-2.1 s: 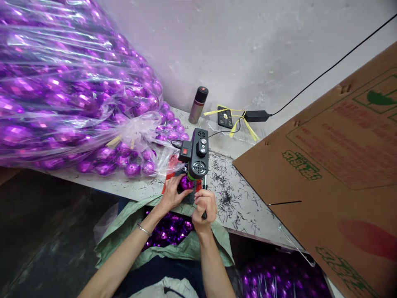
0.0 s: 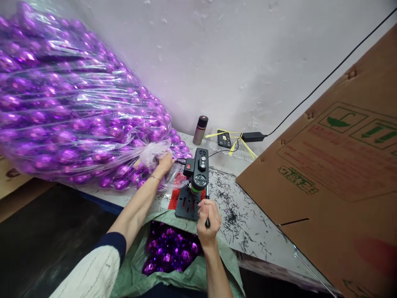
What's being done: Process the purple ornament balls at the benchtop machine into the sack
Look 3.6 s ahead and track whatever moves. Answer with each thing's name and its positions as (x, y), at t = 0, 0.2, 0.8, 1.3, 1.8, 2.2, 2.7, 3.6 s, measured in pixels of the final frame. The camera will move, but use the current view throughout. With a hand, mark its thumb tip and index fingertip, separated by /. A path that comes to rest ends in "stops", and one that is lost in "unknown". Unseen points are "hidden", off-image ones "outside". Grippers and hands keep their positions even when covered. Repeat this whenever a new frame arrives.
shiny purple ornament ball: hidden hidden (178, 202) (184, 197) (188, 196) (190, 196) (193, 198) (194, 197)
left hand: (174, 161)/(171, 156) (176, 165)/(173, 160) (177, 197)/(178, 194) (188, 204)/(184, 189) (192, 201)/(187, 189) (192, 203)/(188, 189) (196, 206)/(192, 191) (194, 204)/(192, 189)

